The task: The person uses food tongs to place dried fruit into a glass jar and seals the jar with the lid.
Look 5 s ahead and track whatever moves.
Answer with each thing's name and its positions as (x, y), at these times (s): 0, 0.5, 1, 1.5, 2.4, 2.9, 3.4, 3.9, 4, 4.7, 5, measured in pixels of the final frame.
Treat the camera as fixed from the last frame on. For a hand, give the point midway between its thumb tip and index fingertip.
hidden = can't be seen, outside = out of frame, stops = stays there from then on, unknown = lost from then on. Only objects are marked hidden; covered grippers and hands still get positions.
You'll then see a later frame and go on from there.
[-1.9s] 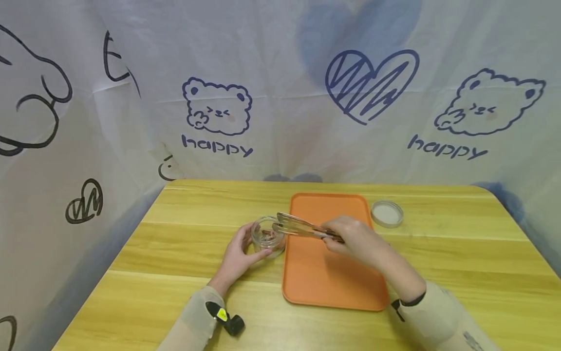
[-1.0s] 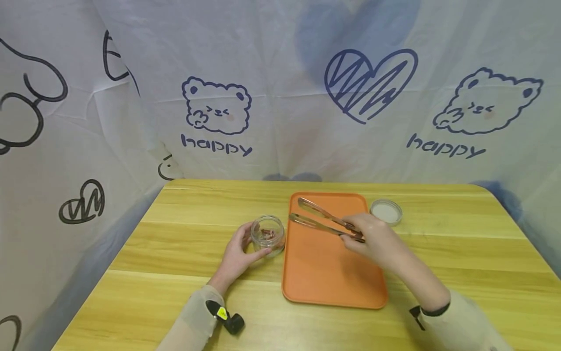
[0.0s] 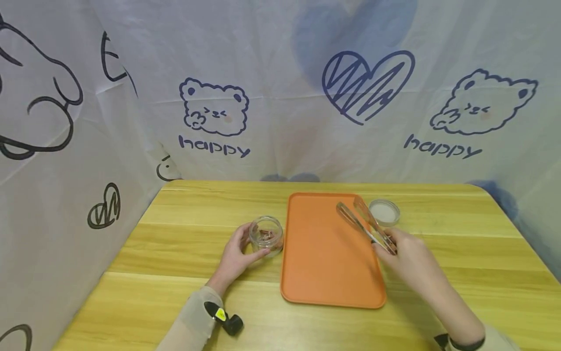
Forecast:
metal food tongs: (380, 240) (403, 249) (412, 254) (414, 258) (411, 269) (403, 273) (400, 269) (395, 266) stops
right hand: (370, 235) (391, 243) (401, 251) (403, 257) (396, 263) (388, 265) (384, 267) (394, 242) (395, 225) (380, 205) (377, 208)

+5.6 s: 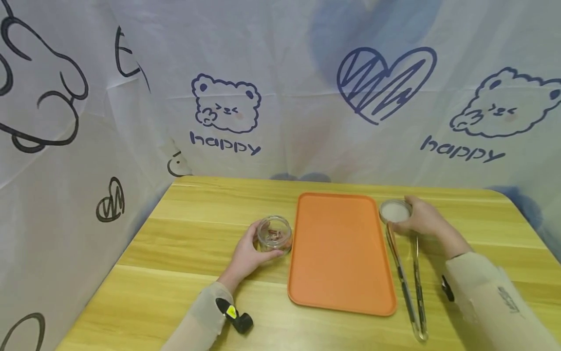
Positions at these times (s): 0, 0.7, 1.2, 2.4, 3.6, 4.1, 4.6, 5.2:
glass jar with dried fruit: (274, 236) (272, 238) (272, 238) (272, 241) (272, 244) (272, 246) (274, 248) (270, 244)
round white jar lid: (395, 212) (376, 209) (335, 226) (298, 228) (280, 237) (280, 238) (281, 242) (277, 236)
right hand: (388, 209) (373, 206) (334, 221) (293, 222) (278, 231) (280, 233) (281, 236) (278, 231)

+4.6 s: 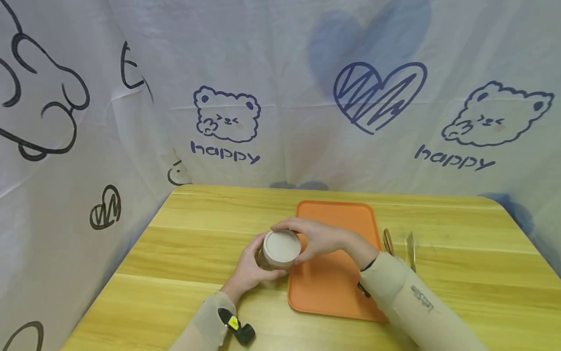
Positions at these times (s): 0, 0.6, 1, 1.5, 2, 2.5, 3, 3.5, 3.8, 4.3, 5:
glass jar with dried fruit: (273, 254) (270, 251) (270, 250) (269, 249) (269, 250) (264, 247) (269, 249) stops
round white jar lid: (281, 248) (277, 242) (276, 241) (275, 240) (276, 240) (269, 235) (274, 239) (270, 236) (273, 237) stops
left hand: (279, 247) (274, 242) (274, 242) (272, 241) (273, 242) (266, 237) stops
right hand: (281, 242) (277, 237) (279, 236) (278, 235) (278, 235) (272, 232) stops

